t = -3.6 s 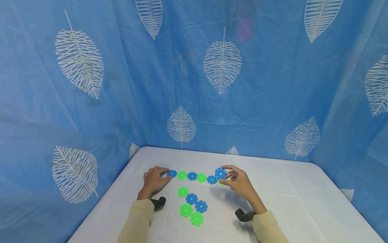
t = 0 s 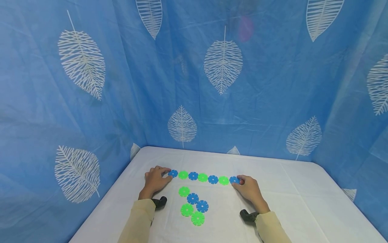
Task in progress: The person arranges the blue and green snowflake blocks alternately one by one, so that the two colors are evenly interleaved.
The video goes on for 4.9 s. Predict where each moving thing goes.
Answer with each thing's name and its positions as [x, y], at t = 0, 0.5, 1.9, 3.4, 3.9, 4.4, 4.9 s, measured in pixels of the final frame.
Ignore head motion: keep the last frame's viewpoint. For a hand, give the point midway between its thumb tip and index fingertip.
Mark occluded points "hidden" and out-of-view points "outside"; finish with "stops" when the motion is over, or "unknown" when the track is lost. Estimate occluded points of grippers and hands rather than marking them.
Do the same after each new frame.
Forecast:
right hand: [237, 181] [236, 179] [224, 168] [196, 201] [196, 213] [198, 219] [198, 220]

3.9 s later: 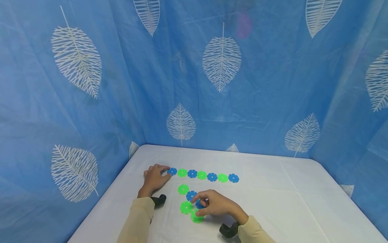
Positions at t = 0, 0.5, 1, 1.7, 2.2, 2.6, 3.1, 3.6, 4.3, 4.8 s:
green snowflake block: [197, 216] [197, 216] [197, 216] [197, 216] [197, 216] [196, 217] [196, 217] [197, 214] [215, 191] [229, 177]
right hand: [195, 210] [197, 216] [197, 218] [197, 218] [197, 219] [196, 220] [196, 221] [197, 217] [216, 193] [230, 181]

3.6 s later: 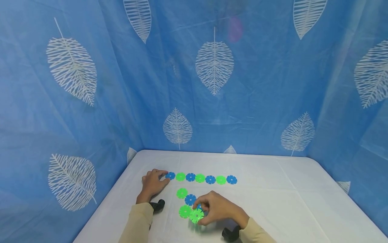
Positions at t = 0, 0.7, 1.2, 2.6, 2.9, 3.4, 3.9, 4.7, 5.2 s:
green snowflake block: [196, 216] [213, 192] [226, 178] [244, 177] [244, 179] stops
right hand: [196, 219] [214, 195] [228, 182] [244, 179] [245, 180] [245, 182] [246, 182] [245, 181] [250, 168]

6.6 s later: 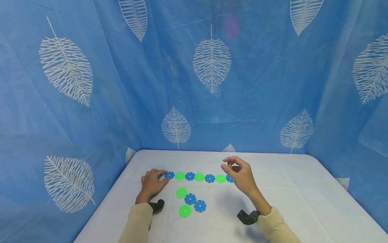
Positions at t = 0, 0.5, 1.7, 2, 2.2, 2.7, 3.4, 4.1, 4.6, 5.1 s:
right hand: [224, 165] [206, 184] [198, 206] [198, 207] [199, 208] [199, 209] stops

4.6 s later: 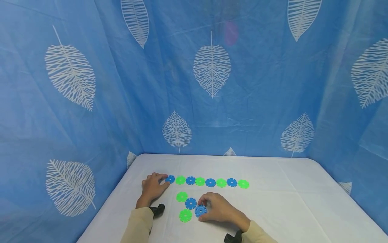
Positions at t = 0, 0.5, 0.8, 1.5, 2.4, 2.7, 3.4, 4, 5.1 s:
blue snowflake block: [201, 211] [202, 212] [203, 211] [206, 196] [231, 173] [237, 170] [246, 169] [251, 173] [255, 183]
right hand: [199, 214] [200, 215] [201, 215] [204, 198] [231, 174] [238, 171] [247, 170] [251, 173] [255, 182]

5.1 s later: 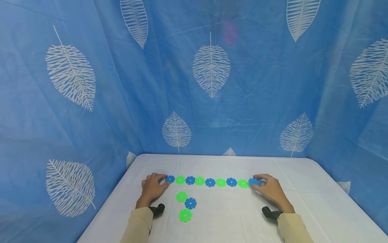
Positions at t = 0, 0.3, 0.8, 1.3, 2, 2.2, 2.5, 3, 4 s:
right hand: [254, 181] [254, 183] [256, 185] [255, 185] [255, 184] [255, 183] [256, 182] [254, 172] [237, 157]

